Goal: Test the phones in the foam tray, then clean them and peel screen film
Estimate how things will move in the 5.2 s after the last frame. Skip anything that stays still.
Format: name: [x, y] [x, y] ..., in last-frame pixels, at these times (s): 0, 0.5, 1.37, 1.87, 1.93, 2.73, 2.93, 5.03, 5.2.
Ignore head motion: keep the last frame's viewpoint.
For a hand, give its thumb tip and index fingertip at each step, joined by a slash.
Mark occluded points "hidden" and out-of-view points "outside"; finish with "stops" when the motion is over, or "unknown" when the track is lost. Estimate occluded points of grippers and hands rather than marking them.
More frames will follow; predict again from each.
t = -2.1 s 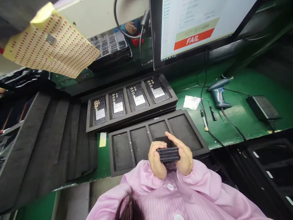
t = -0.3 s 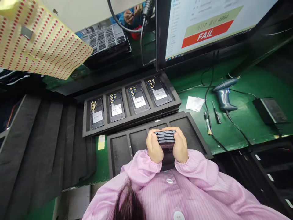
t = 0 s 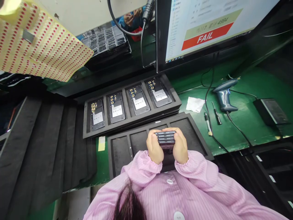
black smartphone with screen film: [165, 133] [166, 139] [169, 153] [176, 151] [177, 150] [185, 147] [185, 146] [146, 181] [145, 180]
black smartphone with screen film: [166, 136] [167, 142] [170, 157] [176, 154] [177, 154] [185, 151] [185, 149] hidden hidden
black smartphone with screen film: [166, 139] [167, 145] [171, 161] [177, 158] [178, 157] [185, 154] [185, 153] hidden hidden
black smartphone with screen film: [167, 142] [167, 148] [171, 164] [177, 161] [178, 161] [185, 157] [185, 156] hidden hidden
left hand: [153, 134]/[161, 134] [153, 140]/[163, 139] [157, 156]/[165, 152] [157, 147]/[166, 147] [158, 146]/[166, 147] [160, 145]/[168, 144] [156, 151]/[161, 146] [127, 168]/[152, 165] unknown
right hand: [175, 132]/[166, 131] [177, 139]/[168, 138] [185, 158]/[173, 146] [155, 156]/[161, 155] [166, 154]/[170, 154] [211, 148]/[197, 146] [211, 147]/[198, 145] [152, 155]/[153, 155] [152, 148]/[154, 147]

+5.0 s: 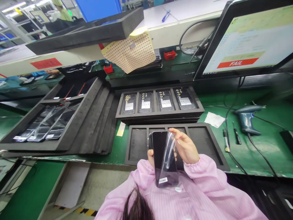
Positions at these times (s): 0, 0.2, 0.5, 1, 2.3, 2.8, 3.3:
right hand: [176, 138]/[175, 140] [176, 133]/[177, 135] [177, 132]/[177, 134] [175, 132]/[176, 134] [173, 132]/[175, 132] [173, 131]/[175, 132] [177, 128]/[172, 128]

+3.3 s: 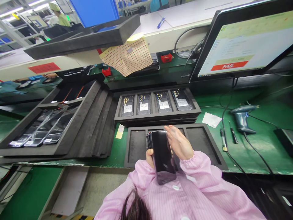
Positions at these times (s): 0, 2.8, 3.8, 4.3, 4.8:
black smartphone with screen film: [163, 157] [199, 147] stops
black smartphone with screen film: hidden hidden [163, 157] [162, 151] [164, 154]
right hand: [175, 129]/[170, 129] [179, 133]/[178, 135] [178, 131]/[176, 133] [177, 137]/[178, 135] [169, 153]/[176, 137]

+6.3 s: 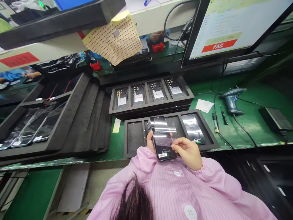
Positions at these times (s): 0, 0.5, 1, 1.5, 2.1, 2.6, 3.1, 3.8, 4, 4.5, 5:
black smartphone with screen film: [163, 138] [162, 136] [162, 137] [162, 137] [163, 139] [172, 145] [176, 132] [171, 123] stops
black smartphone with screen film: hidden hidden hidden hidden hidden hidden [154, 144] [162, 147] [163, 148] [160, 144] [159, 142]
left hand: [152, 130]/[168, 130] [152, 129]/[165, 128] [151, 129]/[165, 128] [152, 130]/[166, 128] [153, 132]/[167, 131] [162, 136]/[171, 138] [145, 134]/[158, 130] [152, 136]/[170, 139] unknown
right hand: [171, 145]/[174, 145] [171, 144]/[173, 145] [171, 143]/[173, 145] [171, 144]/[173, 146] [169, 144]/[171, 145] [173, 126]/[170, 132] [172, 115]/[172, 116] [158, 127]/[154, 123] [158, 126]/[156, 126] [170, 125]/[171, 128] [173, 121]/[171, 123]

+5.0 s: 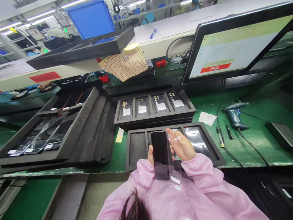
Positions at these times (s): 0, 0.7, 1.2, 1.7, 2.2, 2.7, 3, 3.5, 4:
black smartphone with screen film: [162, 155] [161, 156] [155, 158] [153, 157] [152, 159] [158, 157] [157, 148] hidden hidden
black smartphone with screen film: hidden hidden hidden hidden hidden [143, 159] [140, 159] [156, 161] [156, 156]
left hand: [151, 145]/[169, 144] [151, 146]/[169, 144] [144, 148]/[161, 147] [142, 148]/[158, 147] [142, 150]/[157, 149] [140, 147]/[148, 148] [131, 147]/[144, 147] [143, 144]/[165, 150] [143, 141]/[164, 146]
right hand: [176, 134]/[174, 136] [172, 135]/[173, 136] [163, 135]/[163, 137] [160, 133]/[161, 136] [154, 140]/[154, 136] [157, 145]/[160, 147] [157, 140]/[158, 137] [150, 138]/[147, 137] [162, 137]/[162, 139]

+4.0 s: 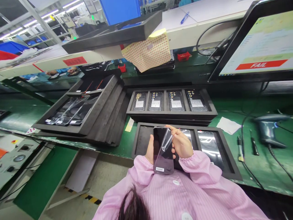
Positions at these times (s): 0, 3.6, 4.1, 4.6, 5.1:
black smartphone with screen film: [163, 151] [162, 148] [171, 148] [171, 148] [168, 147]
left hand: [152, 134]/[173, 143] [154, 132]/[174, 141] [164, 130]/[183, 141] [163, 130]/[184, 145] [160, 130]/[178, 137]
right hand: [173, 134]/[173, 136] [178, 128]/[179, 131] [185, 130]/[187, 130] [187, 131]/[188, 131] [188, 126]/[180, 129]

